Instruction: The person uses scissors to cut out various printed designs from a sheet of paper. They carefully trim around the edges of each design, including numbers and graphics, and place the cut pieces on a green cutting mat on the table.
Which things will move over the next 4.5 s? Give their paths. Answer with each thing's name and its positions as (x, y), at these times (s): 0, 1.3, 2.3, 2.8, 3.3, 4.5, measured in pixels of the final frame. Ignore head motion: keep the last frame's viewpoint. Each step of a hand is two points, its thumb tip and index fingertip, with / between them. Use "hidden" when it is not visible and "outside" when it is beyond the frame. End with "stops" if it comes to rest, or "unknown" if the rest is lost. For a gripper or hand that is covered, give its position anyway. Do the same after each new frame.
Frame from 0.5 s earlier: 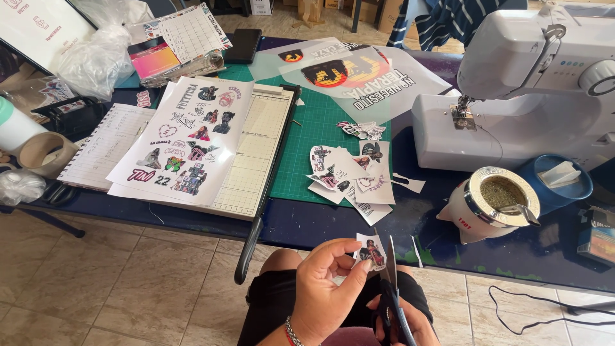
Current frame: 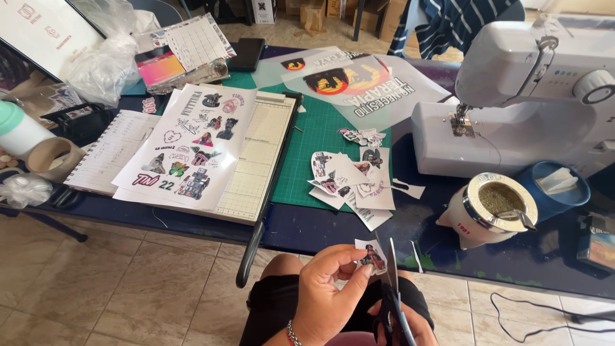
small paper cutout with printed figure: (371, 258) (366, 256) (371, 266) (376, 266) (376, 265) (380, 270)
left hand: (369, 269)/(366, 256) (356, 264)/(351, 251) (364, 267)/(362, 258) (372, 274)/(368, 261) (370, 271)/(369, 258) (380, 280)/(376, 268)
right hand: (382, 319)/(369, 316) (383, 323)/(370, 320) (373, 333)/(367, 320) (375, 328)/(369, 321) (376, 327)/(370, 320) (388, 317)/(369, 314)

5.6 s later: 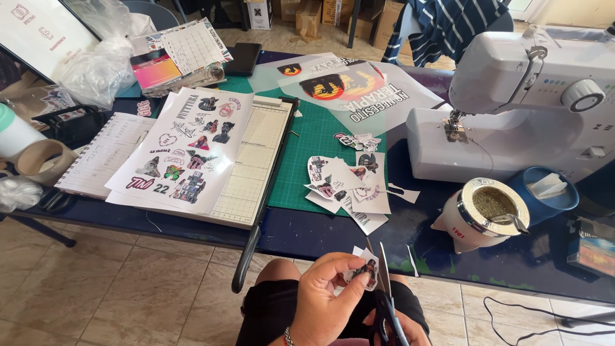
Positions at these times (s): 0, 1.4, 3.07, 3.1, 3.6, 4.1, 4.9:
small paper cutout with printed figure: (366, 271) (369, 275) (368, 268) (369, 267) (369, 258) (374, 269) (376, 261)
right hand: (375, 332)/(367, 323) (370, 326)/(364, 319) (372, 332)/(370, 322) (371, 331)/(371, 323) (366, 319)/(371, 320) stops

